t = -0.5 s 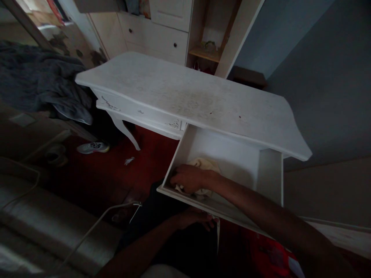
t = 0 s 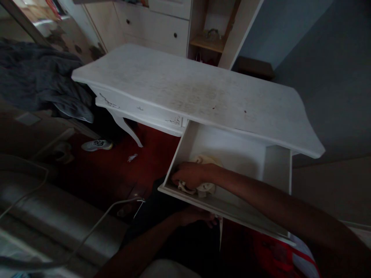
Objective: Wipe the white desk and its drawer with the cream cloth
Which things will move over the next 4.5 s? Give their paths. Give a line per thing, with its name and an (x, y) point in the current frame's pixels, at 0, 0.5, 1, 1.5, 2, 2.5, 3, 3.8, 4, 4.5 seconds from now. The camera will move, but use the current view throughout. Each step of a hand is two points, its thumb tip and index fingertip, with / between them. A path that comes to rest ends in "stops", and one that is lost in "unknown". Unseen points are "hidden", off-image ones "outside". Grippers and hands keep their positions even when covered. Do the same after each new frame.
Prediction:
cream cloth: (201, 175) (222, 186) (261, 198) (266, 197) (268, 184) (243, 167) (249, 186) (248, 187) (248, 186) (249, 180)
white desk drawer: (231, 175) (230, 174) (225, 173) (225, 172) (220, 171) (215, 169) stops
right hand: (185, 184)/(177, 188) (211, 195)/(201, 197) (248, 209)/(235, 210) (250, 210)/(242, 208) (247, 177)/(241, 174) (233, 170)/(234, 151) (250, 191)/(234, 178) (261, 206)/(238, 177) (255, 192)/(235, 180) (254, 184)/(237, 171)

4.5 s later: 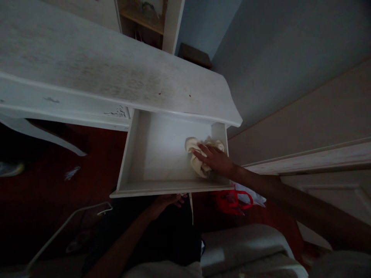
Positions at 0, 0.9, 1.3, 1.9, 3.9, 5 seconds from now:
cream cloth: (203, 156) (201, 134) (188, 138) hidden (146, 184) (180, 67)
white desk drawer: (174, 156) (173, 159) (171, 160) (171, 159) (175, 156) (182, 160)
left hand: (181, 195)/(185, 197) (177, 192)/(182, 193) (177, 192)/(182, 193) (178, 193)/(183, 192) (177, 185)/(181, 184) (177, 197)/(184, 190)
right hand: (207, 158)/(193, 151) (204, 139)/(194, 128) (194, 143)/(184, 133) unknown

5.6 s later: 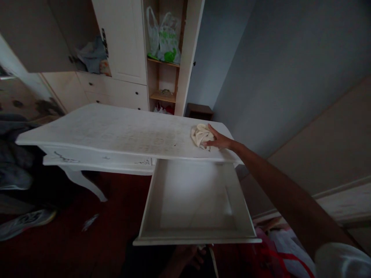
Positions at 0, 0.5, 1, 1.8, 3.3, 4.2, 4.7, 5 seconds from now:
white desk drawer: (196, 202) (193, 202) (197, 198) (196, 187) (194, 165) (203, 168) (195, 166) (194, 166)
left hand: (193, 248)/(202, 248) (194, 245)/(201, 247) (196, 245)/(202, 247) (193, 211)/(201, 217) (197, 167)/(197, 172) (205, 143)/(204, 132) (197, 138)/(195, 136) (195, 136)/(193, 136)
right hand: (203, 145)/(205, 125) (232, 137)/(230, 139) (230, 142)/(230, 139) (229, 144)/(229, 141) (228, 145)/(228, 142) (213, 171)/(203, 177) (196, 163)/(189, 166) (196, 163)/(191, 167)

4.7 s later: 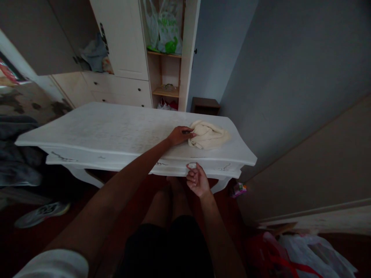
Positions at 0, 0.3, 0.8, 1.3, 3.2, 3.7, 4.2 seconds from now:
cream cloth: (207, 135) (207, 135) (207, 135) (207, 135) (207, 135) (213, 140) (210, 172)
white desk drawer: (194, 166) (194, 166) (193, 169) (194, 179) (188, 209) (192, 209) (195, 208)
left hand: (196, 136)/(194, 133) (194, 133)/(192, 133) (190, 130)/(190, 131) (189, 132)/(191, 133) (191, 126)/(191, 127) (219, 144)/(212, 128) (206, 186)/(215, 175)
right hand: (195, 162)/(188, 166) (195, 162)/(189, 167) (195, 168)/(190, 175) (197, 192)/(189, 198) (186, 242)/(184, 233) unknown

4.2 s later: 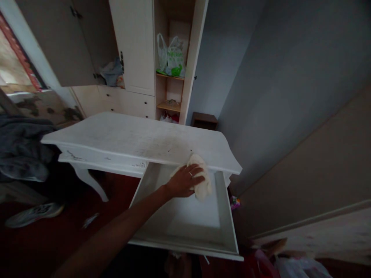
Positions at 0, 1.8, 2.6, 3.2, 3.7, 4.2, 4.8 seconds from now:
cream cloth: (199, 177) (201, 189) (206, 193) (204, 212) (204, 212) (170, 213) (159, 209)
white desk drawer: (185, 212) (181, 215) (177, 215) (171, 207) (173, 204) (185, 206) (189, 212)
left hand: (196, 189)/(204, 180) (212, 190)/(207, 181) (216, 199)/(215, 191) (224, 240)/(218, 223) (219, 234)/(219, 225) (179, 235)/(186, 231) (154, 222)/(169, 204)
right hand: (176, 245)/(174, 237) (178, 251)/(174, 246) (179, 248)/(174, 247) (182, 248)/(173, 254) (183, 247)/(172, 255) (183, 249)/(175, 258) (183, 250)/(177, 260)

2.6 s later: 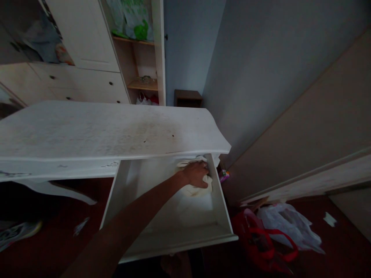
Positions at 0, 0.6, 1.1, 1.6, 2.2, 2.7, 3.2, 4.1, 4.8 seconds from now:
cream cloth: (196, 178) (196, 198) (196, 199) (159, 209) (146, 208) (150, 179) (152, 176) (151, 179) (156, 179)
white desk drawer: (168, 207) (160, 203) (161, 199) (174, 198) (180, 203) (183, 200) (185, 203) (186, 203) (187, 200)
left hand: (207, 183)/(206, 174) (219, 221)/(211, 205) (214, 216)/(212, 208) (172, 231)/(180, 224) (141, 225)/(157, 200) (149, 196)/(156, 178) (147, 179)/(157, 169) (160, 189)/(155, 167) (162, 174)/(156, 160)
right hand: (175, 240)/(169, 239) (177, 243)/(168, 250) (178, 242)/(167, 251) (178, 245)/(171, 253) (178, 244)/(173, 255) (180, 244)/(174, 252) (181, 244)/(172, 255) (181, 244)/(176, 261) unknown

